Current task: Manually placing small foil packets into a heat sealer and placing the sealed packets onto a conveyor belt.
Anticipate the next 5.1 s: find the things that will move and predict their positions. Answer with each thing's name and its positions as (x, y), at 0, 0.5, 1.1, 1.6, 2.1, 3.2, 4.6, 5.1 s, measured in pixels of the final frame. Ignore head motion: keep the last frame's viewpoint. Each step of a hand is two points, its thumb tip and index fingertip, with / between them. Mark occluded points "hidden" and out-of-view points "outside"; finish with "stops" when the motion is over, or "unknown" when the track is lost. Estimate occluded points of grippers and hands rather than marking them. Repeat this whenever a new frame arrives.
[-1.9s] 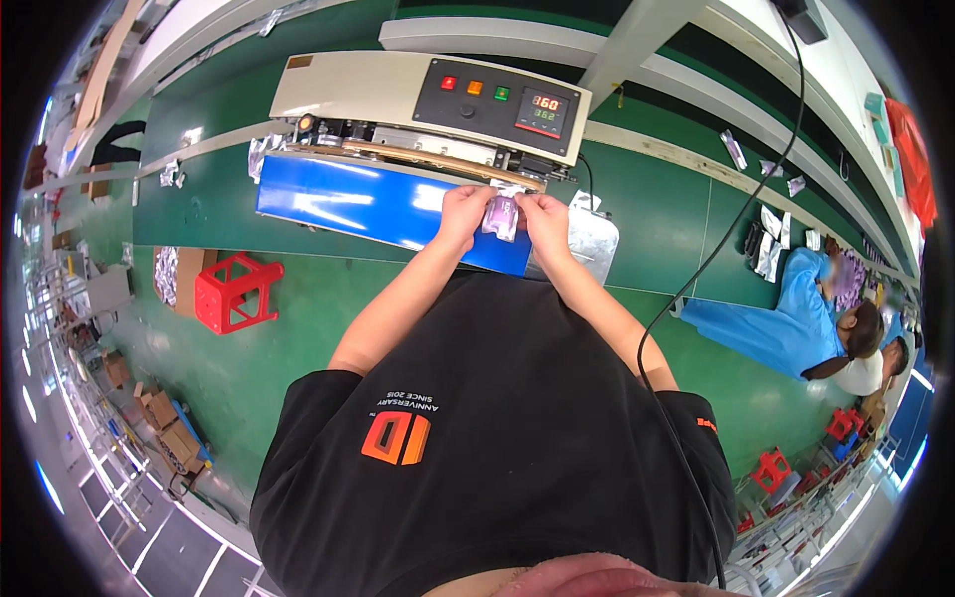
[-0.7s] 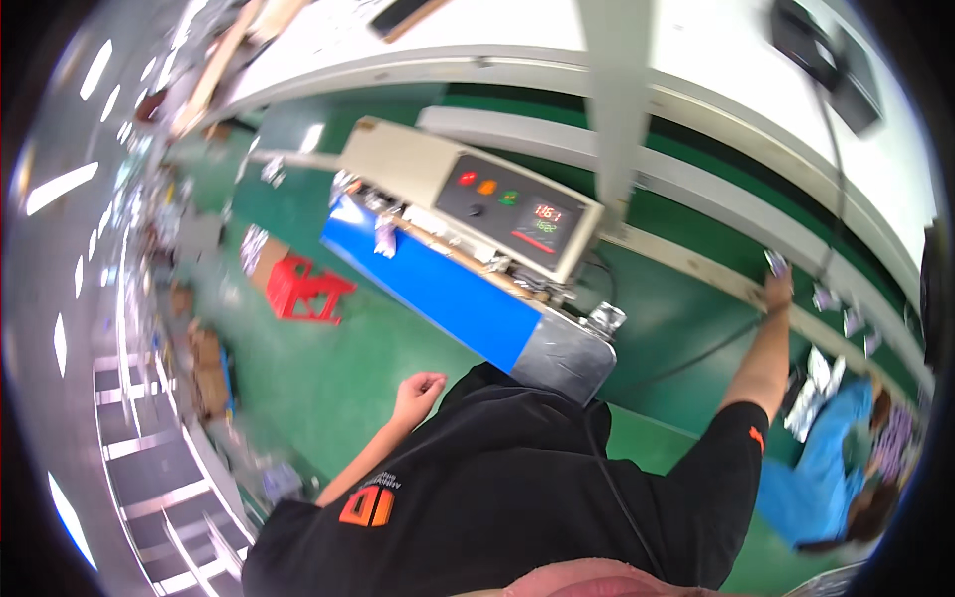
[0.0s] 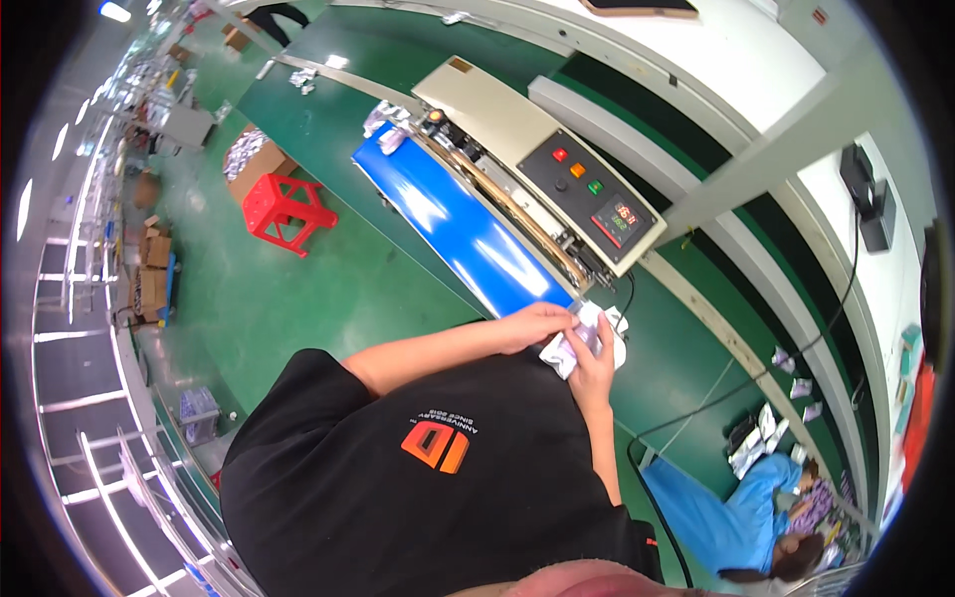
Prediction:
small foil packet with purple contents: (575, 340) (564, 323) (569, 318) (554, 300) (518, 252) (518, 252) hidden hidden
left hand: (573, 319)/(578, 330) (567, 308)/(569, 315) (572, 300)/(572, 306) (563, 279)/(561, 285) (425, 235)/(430, 235) (437, 286)/(439, 286) (436, 289)/(429, 289) (445, 289)/(439, 290)
right hand: (575, 345)/(573, 329) (584, 322)/(581, 321) (588, 319)/(582, 320) (579, 297)/(574, 297) (591, 340)/(586, 355) stops

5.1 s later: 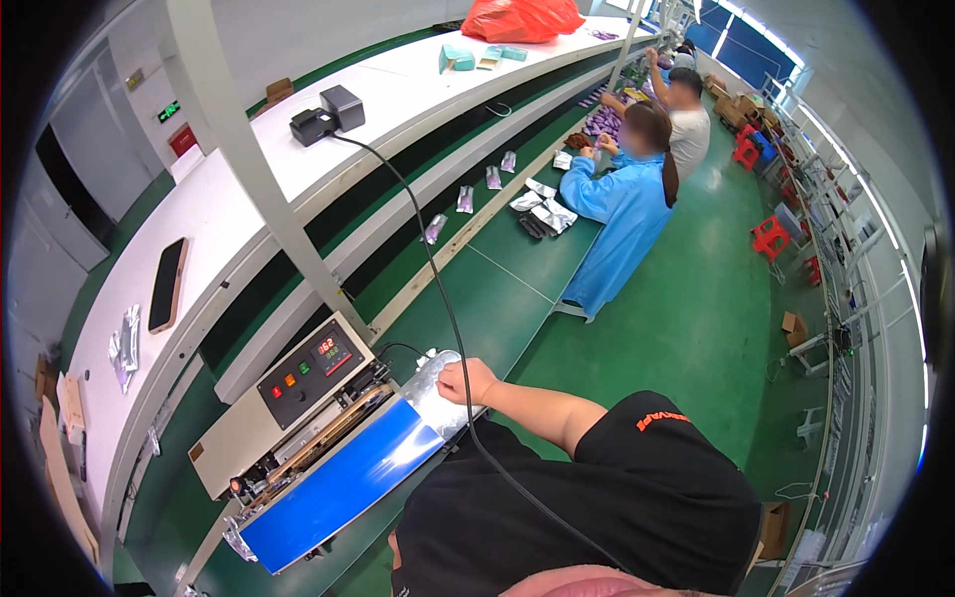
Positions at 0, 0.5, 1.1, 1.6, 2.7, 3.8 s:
small foil packet with purple contents: (434, 228) (434, 228) (434, 228) (419, 246) (402, 399) (401, 409)
left hand: (409, 515)/(411, 520) (411, 511)/(414, 516) (423, 508)/(428, 512) (472, 517)/(477, 521) (410, 403)/(413, 406) (394, 408)/(400, 410)
right hand: (441, 384)/(453, 385) (441, 384)/(451, 385) (444, 390)/(454, 389) (419, 259)/(427, 250) (420, 394)/(422, 397) (411, 395)/(411, 399)

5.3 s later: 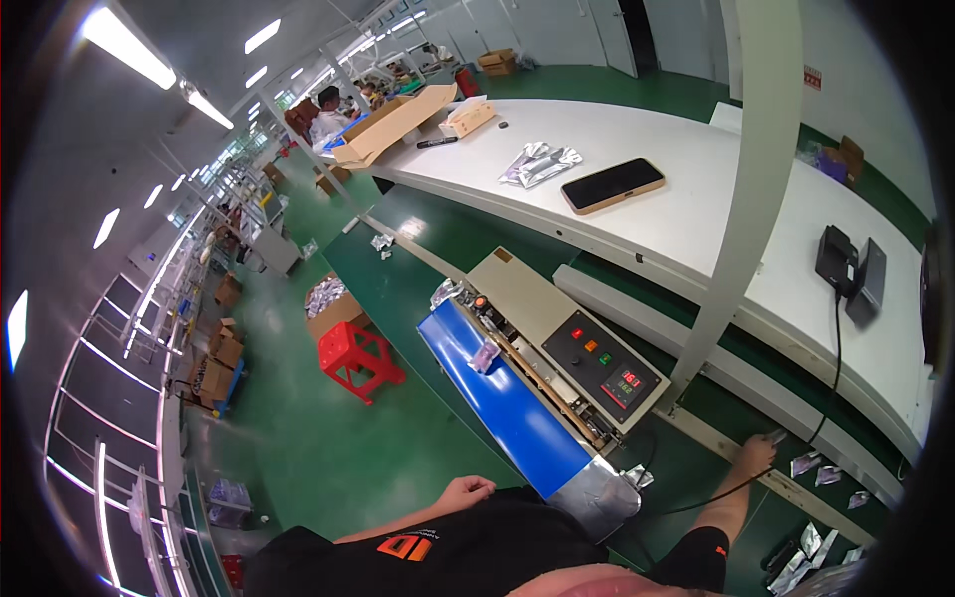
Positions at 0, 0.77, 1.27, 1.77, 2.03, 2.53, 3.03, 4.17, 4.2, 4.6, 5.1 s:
small foil packet with purple contents: (774, 439) (594, 479) (585, 466) (579, 455) (560, 437) (518, 392) (518, 392) hidden hidden hidden hidden
small foil packet with purple contents: (804, 464) (804, 464) (804, 464) (804, 464) (804, 464) (804, 464) (778, 436) (559, 455) (561, 455) (566, 446) (527, 408)
left hand: (490, 486)/(493, 488) (593, 469)/(596, 473) (590, 452)/(589, 456) (582, 440)/(582, 443) (563, 418)/(562, 422) (484, 388)/(485, 382) (406, 461)/(407, 461) (583, 457)/(581, 460) (584, 455)/(582, 459) (587, 448)/(584, 451) (557, 415)/(554, 419)
right hand: (761, 438)/(768, 436) (603, 483)/(602, 480) (605, 467)/(601, 472) (599, 452)/(596, 455) (584, 442)/(577, 449) (726, 471)/(718, 472) (769, 437)/(775, 440) (597, 470)/(593, 473) (600, 470)/(594, 473) (601, 463)/(597, 465) (572, 431)/(565, 435)

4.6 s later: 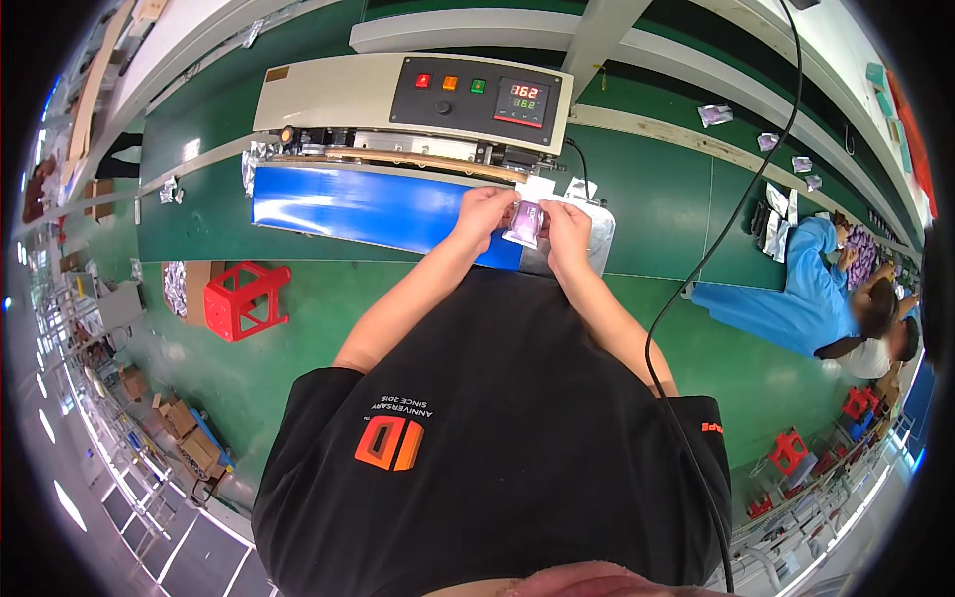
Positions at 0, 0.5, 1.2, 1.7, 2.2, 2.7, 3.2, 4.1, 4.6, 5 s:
small foil packet with purple contents: (527, 213) (445, 203) (291, 208) (291, 208) (291, 208) hidden hidden hidden hidden hidden
small foil packet with purple contents: (715, 115) (715, 115) (715, 115) (713, 119) (602, 258) (551, 270) (537, 237) (392, 214) stops
left hand: (517, 196)/(517, 201) (459, 183)/(460, 190) (410, 252)/(413, 251) (442, 278)/(444, 276) (557, 227)/(559, 225) (530, 210)/(532, 213) (524, 198)/(525, 201) (384, 214)/(388, 209) (340, 199)/(345, 196) (331, 194)/(337, 193)
right hand: (544, 202)/(541, 206) (490, 189)/(485, 198) (693, 130)/(700, 122) (679, 104)/(686, 100) (571, 231)/(577, 213) (558, 211)/(556, 216) (553, 205)/(550, 210) (548, 211)/(546, 225) (552, 219)/(562, 231) (552, 219)/(562, 230)

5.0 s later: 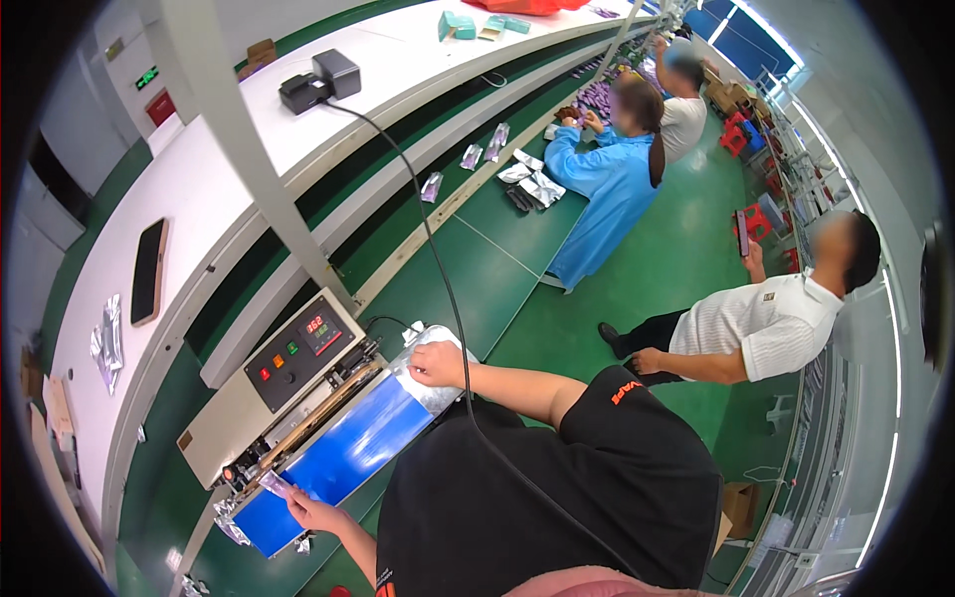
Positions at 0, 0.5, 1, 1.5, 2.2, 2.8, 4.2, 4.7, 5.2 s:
small foil packet with purple contents: (431, 187) (431, 187) (431, 187) (431, 187) (431, 187) (431, 187) (431, 187) (391, 234) (398, 260)
pile of sealed foil packets: (228, 519) (228, 519) (228, 519) (228, 519) (197, 494) (174, 485) stops
left hand: (291, 492)/(295, 488) (284, 499)/(281, 496) (301, 548)/(285, 570) (307, 529)/(272, 546) (236, 500)/(207, 503) (270, 495)/(266, 505) (202, 460)/(206, 462) (395, 575)/(397, 577) (402, 483)/(396, 480)
right hand: (412, 368)/(424, 367) (417, 361)/(423, 358) (412, 357)/(424, 356) (419, 352)/(431, 351) (428, 349)/(437, 349) (428, 350)/(438, 349) (415, 364)/(428, 364) (378, 244)/(384, 228) (400, 265)/(403, 248)

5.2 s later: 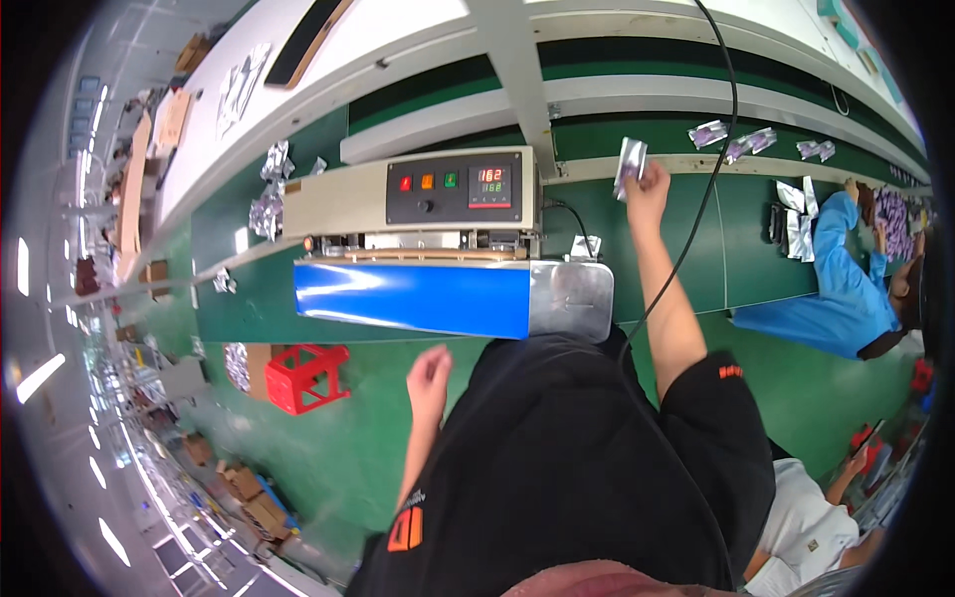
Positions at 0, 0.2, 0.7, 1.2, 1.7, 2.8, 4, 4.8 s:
small foil packet with purple contents: (630, 167) (562, 276) (520, 307) (526, 292) (528, 282) (416, 276) (416, 276) hidden
small foil packet with purple contents: (707, 134) (707, 134) (707, 134) (707, 134) (707, 134) (707, 134) (553, 280) (539, 279)
left hand: (449, 361)/(449, 354) (508, 299)/(514, 288) (525, 282)/(528, 289) (522, 271)/(526, 279) (517, 264)/(520, 269) (420, 312)/(426, 315) (526, 286)/(533, 285) (522, 269)/(524, 272)
right hand: (627, 178)/(643, 165) (576, 273)/(580, 256) (545, 290)/(545, 294) (547, 277)/(547, 283) (545, 268)/(544, 271) (634, 192)/(635, 190) (545, 308)/(560, 287) (548, 271)/(546, 278)

